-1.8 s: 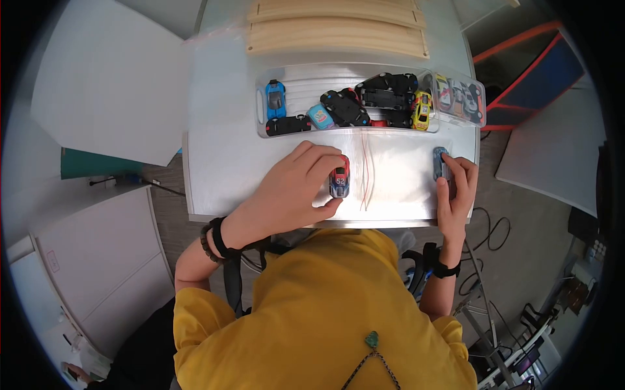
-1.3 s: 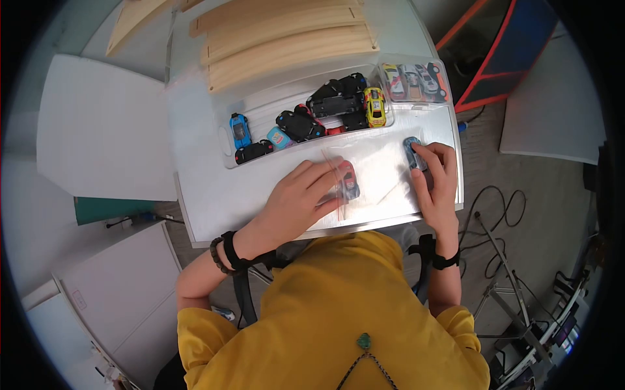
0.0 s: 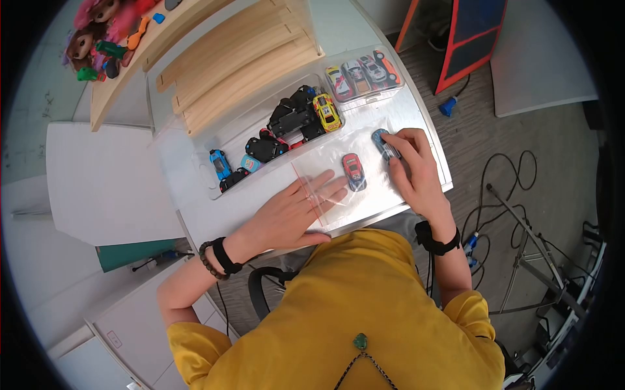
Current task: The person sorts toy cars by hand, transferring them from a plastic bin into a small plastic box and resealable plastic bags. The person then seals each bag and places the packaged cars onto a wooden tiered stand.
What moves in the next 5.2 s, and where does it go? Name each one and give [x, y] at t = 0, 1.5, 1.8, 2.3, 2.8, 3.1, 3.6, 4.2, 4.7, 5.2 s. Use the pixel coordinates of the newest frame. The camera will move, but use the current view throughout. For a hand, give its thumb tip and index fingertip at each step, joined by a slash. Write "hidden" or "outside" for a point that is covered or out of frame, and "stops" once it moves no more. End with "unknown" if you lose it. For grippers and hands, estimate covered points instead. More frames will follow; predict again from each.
red and blue toy car: [353, 172] [371, 155] stops
red toy car with striped roof: [233, 179] [233, 179] [235, 179] [238, 178] [226, 182] [251, 209] [265, 217] [252, 216] [272, 211] [270, 209]
left hand: [329, 239]/[345, 190] [328, 243]/[335, 190] [249, 201]/[247, 190] [228, 183]/[233, 167] [216, 189]/[222, 174] [242, 219]/[235, 203] [274, 222]/[255, 204] [265, 215]/[258, 196] [276, 219]/[270, 199] [279, 222]/[272, 199]
right hand: [396, 161]/[386, 138] [380, 173]/[372, 135] [380, 169]/[375, 132] [377, 170]/[377, 129] [373, 175]/[378, 128] [370, 179]/[379, 128] stops

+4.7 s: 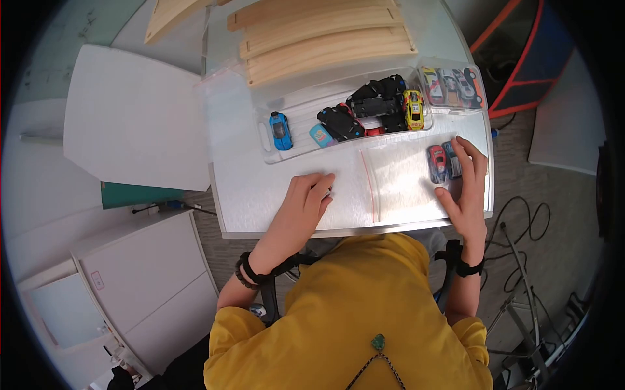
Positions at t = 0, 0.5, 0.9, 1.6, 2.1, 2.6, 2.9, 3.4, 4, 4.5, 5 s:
red toy car with striped roof: [325, 190] [323, 188] [328, 187] [315, 190] [347, 190] [344, 194] [349, 197] [347, 189] [365, 194] [386, 181] [394, 179]
left hand: [327, 200]/[331, 178] [329, 204]/[332, 178] [311, 201]/[311, 190] [307, 202]/[309, 188] [335, 200]/[340, 186] [329, 202]/[341, 187] [332, 199]/[354, 189] [352, 204]/[353, 171] [368, 214]/[369, 182] [362, 205]/[367, 182] [360, 213]/[382, 189]
right hand: [433, 188]/[454, 141] [432, 188]/[453, 142] [432, 188]/[453, 142] [433, 188]/[453, 142] [448, 190]/[457, 142] [447, 197]/[458, 142] [446, 195]/[458, 140] [441, 191]/[455, 139] [445, 191]/[459, 140] [456, 191]/[467, 142] [452, 189]/[467, 142]

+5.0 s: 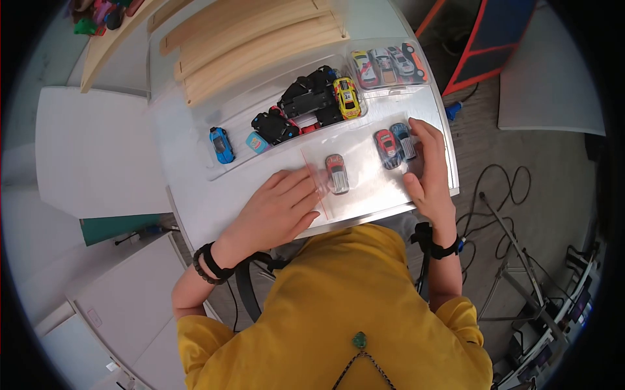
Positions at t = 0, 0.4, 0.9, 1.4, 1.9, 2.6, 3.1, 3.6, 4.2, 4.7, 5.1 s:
clear resealable plastic bag: [358, 171] [358, 170] [357, 171] [358, 171] [359, 171] [355, 174] [327, 180] [289, 182] [287, 169] [289, 158] [300, 150]
red and blue toy car: [388, 149] [388, 149] [388, 149] [388, 149] [388, 149] [388, 149] [365, 181] [296, 208] [307, 197] [321, 192] [327, 190]
red toy car with striped roof: [337, 174] [349, 171] [361, 165] [371, 161] [373, 158] [369, 161] [349, 184] [283, 212] [290, 194] [298, 180] [309, 173]
gray-blue toy car: [403, 141] [403, 141] [403, 141] [403, 141] [403, 141] [403, 141] [381, 183] [297, 216] [308, 204] [327, 207] [335, 204]
left hand: [311, 213]/[328, 185] [318, 227]/[338, 187] [331, 236]/[351, 189] [344, 233]/[359, 175] [347, 234]/[364, 180] [338, 232]/[351, 192] [310, 221]/[307, 219] [248, 216]/[247, 195] [267, 192]/[283, 178] [244, 172]/[282, 162] [267, 173]/[293, 156]
right hand: [401, 173]/[413, 120] [405, 172]/[414, 122] [404, 173]/[413, 123] [403, 175]/[413, 125] [401, 177]/[411, 127] [402, 177]/[409, 129] [394, 175]/[399, 130] [309, 205]/[290, 184] [306, 184]/[300, 178] [326, 163]/[327, 171] [341, 159]/[341, 169]

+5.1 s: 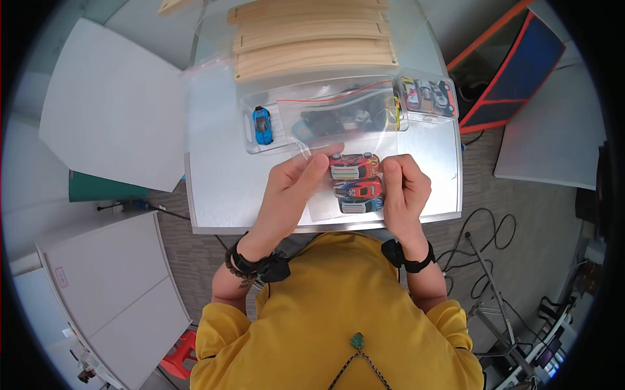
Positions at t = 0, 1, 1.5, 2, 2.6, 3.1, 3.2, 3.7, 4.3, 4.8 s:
clear resealable plastic bag: [345, 146] [363, 185] [356, 180] [364, 209] [355, 205] [364, 193] [365, 193] [370, 202] [372, 206] [377, 206]
red and blue toy car: [357, 189] hidden hidden [365, 179] [361, 194] hidden hidden hidden hidden hidden
red toy car with striped roof: [354, 167] [362, 183] [365, 188] [367, 192] hidden hidden hidden hidden hidden hidden
gray-blue toy car: [360, 204] hidden hidden [363, 165] [362, 179] [366, 174] [365, 174] [376, 180] [382, 193] [385, 191]
left hand: [321, 156]/[340, 150] [345, 183]/[357, 167] [341, 193]/[348, 184] [342, 210]/[354, 193] [342, 227]/[345, 217] [349, 194]/[347, 187] [355, 196]/[351, 188] [359, 200]/[353, 190] [364, 219]/[359, 210] [368, 222]/[373, 199]
right hand: [385, 160]/[380, 169] [376, 186]/[373, 174] [367, 196]/[370, 183] [381, 211]/[381, 193] [373, 220]/[376, 216] [376, 193]/[379, 193] [377, 192]/[382, 191] [376, 204]/[387, 197] [373, 226]/[378, 211] [382, 216]/[386, 206]

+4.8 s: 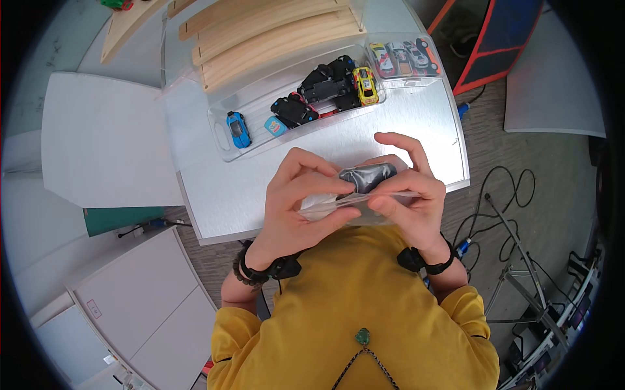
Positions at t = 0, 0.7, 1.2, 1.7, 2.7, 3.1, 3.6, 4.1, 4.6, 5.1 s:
clear resealable plastic bag: [359, 194] [366, 183] [365, 188] [364, 188] [365, 189] [358, 193] [359, 204] [359, 201] [357, 197] [356, 202]
gray-blue toy car: [368, 175] [374, 167] [379, 166] [385, 164] [385, 171] [380, 184] [382, 197] [378, 195] [375, 191] [391, 195]
left hand: [355, 212]/[352, 188] [357, 195]/[354, 183] [347, 193]/[351, 185] [337, 189]/[350, 177] [351, 202]/[348, 191] [351, 216]/[355, 203] [357, 230]/[360, 217] [355, 222]/[356, 216] [353, 215]/[349, 210] [326, 221]/[319, 219]
right hand: [367, 205]/[371, 192] [366, 196]/[368, 187] [376, 192]/[377, 183] [382, 187]/[382, 179] [377, 201]/[381, 189] [369, 221]/[372, 203] [365, 230]/[367, 216] [368, 224]/[367, 215] [368, 215]/[364, 207] [382, 226]/[381, 215]

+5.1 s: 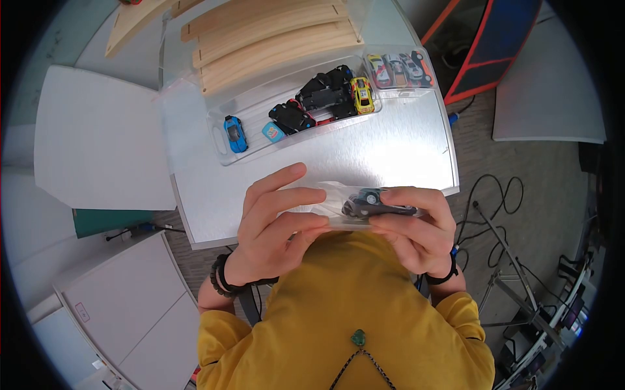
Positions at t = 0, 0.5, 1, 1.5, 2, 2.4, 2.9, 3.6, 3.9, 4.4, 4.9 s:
clear resealable plastic bag: [353, 207] [345, 205] [352, 193] [355, 197] [360, 205] [364, 208] [362, 211] [363, 215] [365, 213] [360, 210] [360, 203]
left hand: [323, 225]/[318, 222] [306, 224]/[300, 218] [310, 217]/[305, 206] [316, 217]/[313, 212] [326, 222]/[320, 219] [338, 229]/[332, 226] [344, 238]/[343, 228] [343, 235]/[347, 235] [350, 237]/[351, 234] [353, 237]/[357, 233] [350, 235]/[356, 230]
right hand: [378, 229]/[377, 219] [377, 224]/[374, 215] [384, 212]/[381, 204] [381, 219]/[381, 210] [381, 225]/[383, 216] [383, 232]/[385, 221] unknown

